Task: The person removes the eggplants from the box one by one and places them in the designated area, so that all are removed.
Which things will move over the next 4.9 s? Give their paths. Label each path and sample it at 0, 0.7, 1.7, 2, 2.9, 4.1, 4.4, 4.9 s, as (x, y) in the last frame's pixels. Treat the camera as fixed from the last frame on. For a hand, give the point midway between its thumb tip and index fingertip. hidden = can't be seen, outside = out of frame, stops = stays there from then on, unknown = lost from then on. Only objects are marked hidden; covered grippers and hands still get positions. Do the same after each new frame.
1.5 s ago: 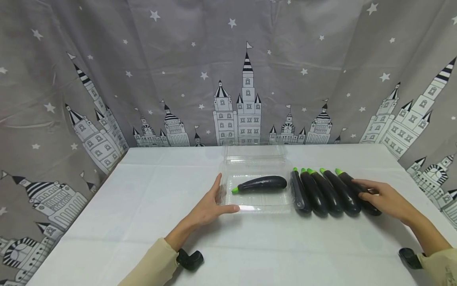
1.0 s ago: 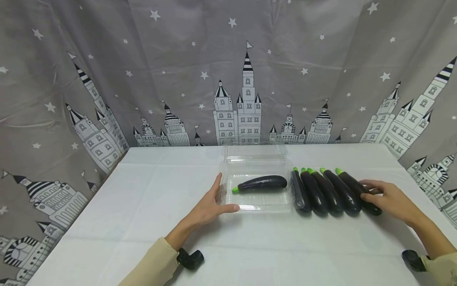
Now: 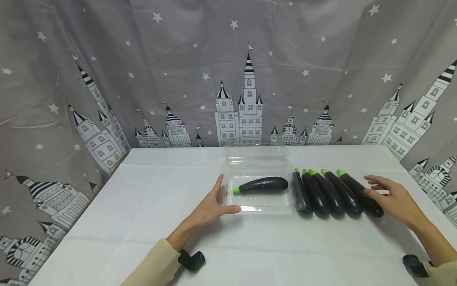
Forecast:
right hand: (354, 183) (325, 181) (272, 189) (264, 187) (246, 184) (246, 189) stops

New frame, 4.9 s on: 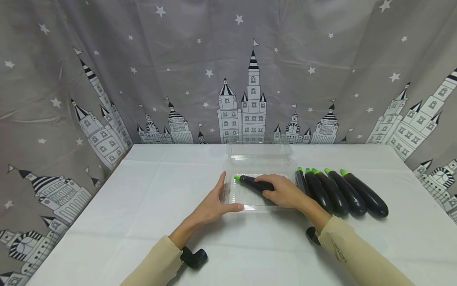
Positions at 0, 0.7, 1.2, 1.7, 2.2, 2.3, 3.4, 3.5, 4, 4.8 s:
dark purple eggplant: (262, 188) (263, 178) (264, 177) (268, 172) (280, 177) (290, 177) (368, 183) (372, 183) (384, 187) (382, 192)
right hand: (250, 186) (250, 178) (252, 176) (257, 171) (269, 174) (277, 174) (355, 181) (359, 181) (371, 182) (373, 185)

